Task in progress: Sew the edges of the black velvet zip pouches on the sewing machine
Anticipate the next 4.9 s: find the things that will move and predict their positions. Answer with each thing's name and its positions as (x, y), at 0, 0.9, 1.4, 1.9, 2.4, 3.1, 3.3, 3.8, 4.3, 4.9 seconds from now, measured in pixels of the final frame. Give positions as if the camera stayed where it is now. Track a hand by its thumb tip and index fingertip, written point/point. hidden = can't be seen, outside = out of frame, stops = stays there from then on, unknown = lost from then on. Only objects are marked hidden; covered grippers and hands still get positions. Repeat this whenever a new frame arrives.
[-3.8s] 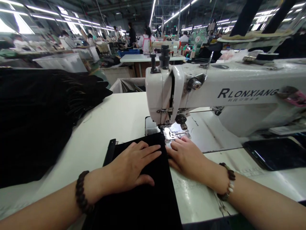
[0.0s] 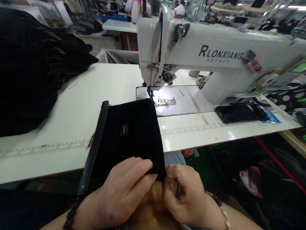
black velvet zip pouch: (127, 139) (126, 138) (126, 138) (126, 138) (126, 132) (127, 105) (128, 98) (127, 86) (124, 80) (123, 81)
left hand: (150, 178)/(152, 177) (145, 183)/(158, 173) (148, 182)/(159, 175) (140, 191)/(155, 177) (151, 165)/(156, 167) (149, 127)/(152, 133) (147, 117)/(149, 124) (146, 102)/(148, 108) (145, 98)/(147, 100) (144, 100)/(148, 100)
right hand: (168, 185)/(169, 189) (153, 183)/(160, 189) (162, 174)/(167, 189) (161, 185)/(170, 186) (168, 161)/(164, 171) (161, 134)/(157, 134) (158, 126)/(157, 127) (153, 113)/(152, 109) (152, 113)/(152, 111) (169, 81)/(176, 89)

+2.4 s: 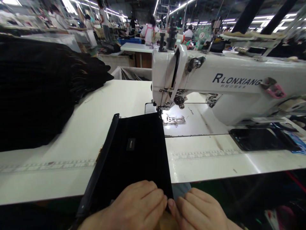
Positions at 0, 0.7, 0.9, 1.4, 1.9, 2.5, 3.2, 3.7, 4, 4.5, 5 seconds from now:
black velvet zip pouch: (134, 155) (137, 124) (138, 117) (138, 105) (136, 98) (135, 99) (132, 101) (135, 157) (135, 156) (126, 148) (126, 146)
left hand: (160, 208)/(165, 206) (159, 153)/(160, 158) (157, 142)/(158, 147) (156, 122)/(158, 127) (154, 116)/(156, 117) (153, 117)/(157, 117) (150, 118)/(154, 120) (154, 136)/(159, 125) (153, 137)/(158, 127) (158, 191)/(163, 159) (153, 168)/(162, 155)
right hand: (180, 200)/(174, 213) (171, 159)/(166, 159) (167, 148)/(166, 150) (162, 133)/(161, 128) (161, 133)/(161, 129) (180, 102)/(187, 111) (176, 116)/(176, 121) (171, 132)/(168, 131) (169, 138)/(166, 136) (178, 157)/(176, 168) (179, 164)/(166, 153)

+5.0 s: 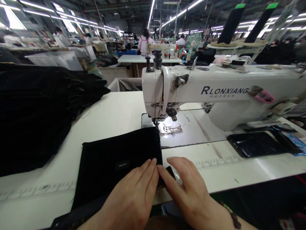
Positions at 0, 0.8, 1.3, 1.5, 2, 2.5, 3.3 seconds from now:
black velvet zip pouch: (120, 165) (125, 148) (127, 132) (125, 125) (127, 129) (126, 125) (127, 123)
left hand: (148, 188)/(159, 171) (153, 169)/(161, 157) (150, 141)/(158, 138) (151, 131)/(155, 132) (149, 146)/(157, 140) (148, 139)/(156, 134) (148, 137)/(155, 133)
right hand: (175, 180)/(161, 169) (169, 165)/(165, 168) (163, 140)/(165, 144) (162, 131)/(167, 131) (166, 139)/(168, 139) (160, 142)/(161, 135) (159, 138)/(161, 135)

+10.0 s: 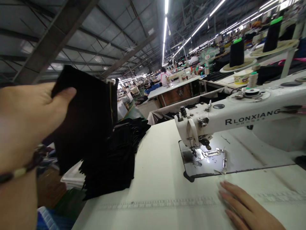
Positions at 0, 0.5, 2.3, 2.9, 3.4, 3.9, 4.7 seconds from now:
black velvet zip pouch: (135, 162) (174, 212) (177, 216) (187, 219) (190, 222) (188, 220) (174, 207)

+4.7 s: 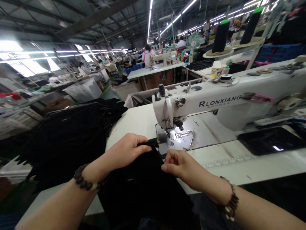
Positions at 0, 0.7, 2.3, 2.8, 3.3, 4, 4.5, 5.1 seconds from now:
black velvet zip pouch: (141, 185) (154, 174) (155, 156) (156, 156) (154, 155) (153, 156) stops
left hand: (151, 148)/(147, 155) (165, 145)/(162, 149) unknown
right hand: (162, 169)/(168, 166) (174, 158)/(171, 160) (174, 146)/(174, 148) (175, 146)/(176, 150) (173, 150)/(172, 152) (173, 149)/(171, 152) (173, 150)/(171, 152) (172, 152)/(172, 154)

